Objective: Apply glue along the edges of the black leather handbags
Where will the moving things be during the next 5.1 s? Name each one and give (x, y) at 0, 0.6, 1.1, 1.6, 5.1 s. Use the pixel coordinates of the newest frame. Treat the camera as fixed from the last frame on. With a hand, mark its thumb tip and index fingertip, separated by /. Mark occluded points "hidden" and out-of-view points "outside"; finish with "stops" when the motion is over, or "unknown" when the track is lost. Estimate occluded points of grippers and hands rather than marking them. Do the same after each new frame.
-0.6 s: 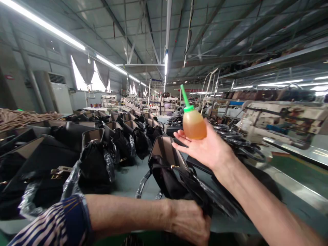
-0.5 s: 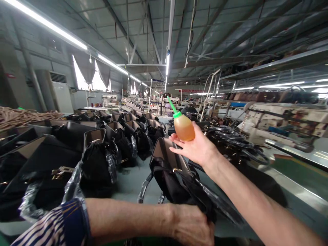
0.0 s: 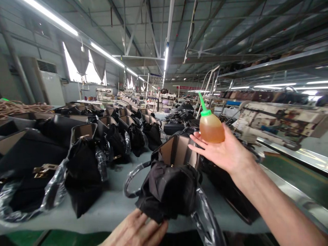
black leather handbag: (172, 174) (174, 166) (182, 179) (178, 177) (169, 232)
left hand: (160, 236)/(169, 222) (194, 194)/(185, 169) (172, 178)/(181, 175) (167, 151)/(157, 147) (198, 188)/(194, 188)

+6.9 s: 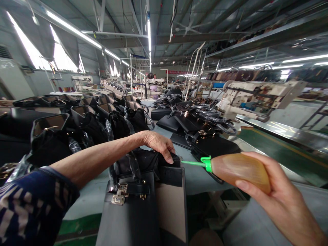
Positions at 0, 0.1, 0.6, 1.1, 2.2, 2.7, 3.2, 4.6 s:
glue bottle with green nozzle: (238, 172) (238, 173) (236, 166) (240, 176) (241, 179) (241, 183) (242, 190) (245, 221)
right hand: (237, 176)/(242, 155) (237, 177)/(242, 156) (237, 171)/(241, 152) (240, 180)/(243, 159) (242, 182)/(244, 163) (239, 186)/(241, 166) (239, 194)/(240, 172) (244, 227)/(241, 197)

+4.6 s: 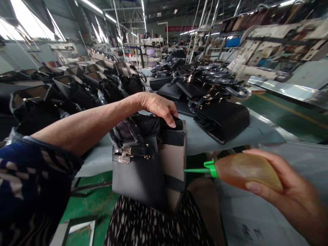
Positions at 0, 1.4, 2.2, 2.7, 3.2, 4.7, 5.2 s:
glue bottle with green nozzle: (246, 172) (245, 187) (247, 194) (253, 198) (254, 176) (222, 158) (220, 161)
black leather handbag: (150, 163) (151, 160) (151, 160) (153, 157) (164, 131) (153, 119) (145, 131)
left hand: (175, 130)/(172, 131) (174, 128)/(173, 130) (174, 127)/(173, 129) (178, 122)/(176, 124) (194, 92)/(187, 93) (167, 99)/(165, 102) (156, 117)/(156, 120)
right hand: (244, 177)/(245, 154) (244, 193)/(241, 167) (244, 197)/(239, 172) (254, 203)/(245, 177) (256, 175)/(248, 160) (224, 157)/(226, 151) (222, 161)/(225, 154)

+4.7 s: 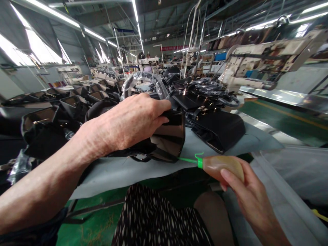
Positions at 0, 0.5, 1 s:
glue bottle with green nozzle: (222, 168) (220, 172) (216, 176)
black leather handbag: (151, 135) (145, 147) (140, 158)
left hand: (163, 117)/(162, 119) (154, 133)/(154, 136) (146, 154)/(158, 151)
right hand: (223, 168)/(225, 161) (221, 172)/(224, 164) (217, 175)/(216, 168)

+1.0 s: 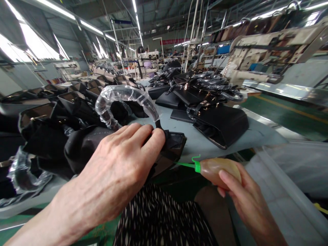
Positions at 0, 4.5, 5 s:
black leather handbag: (141, 154) (130, 155) (131, 153)
left hand: (148, 150)/(160, 146) (153, 144)/(155, 147) (156, 141)/(157, 142)

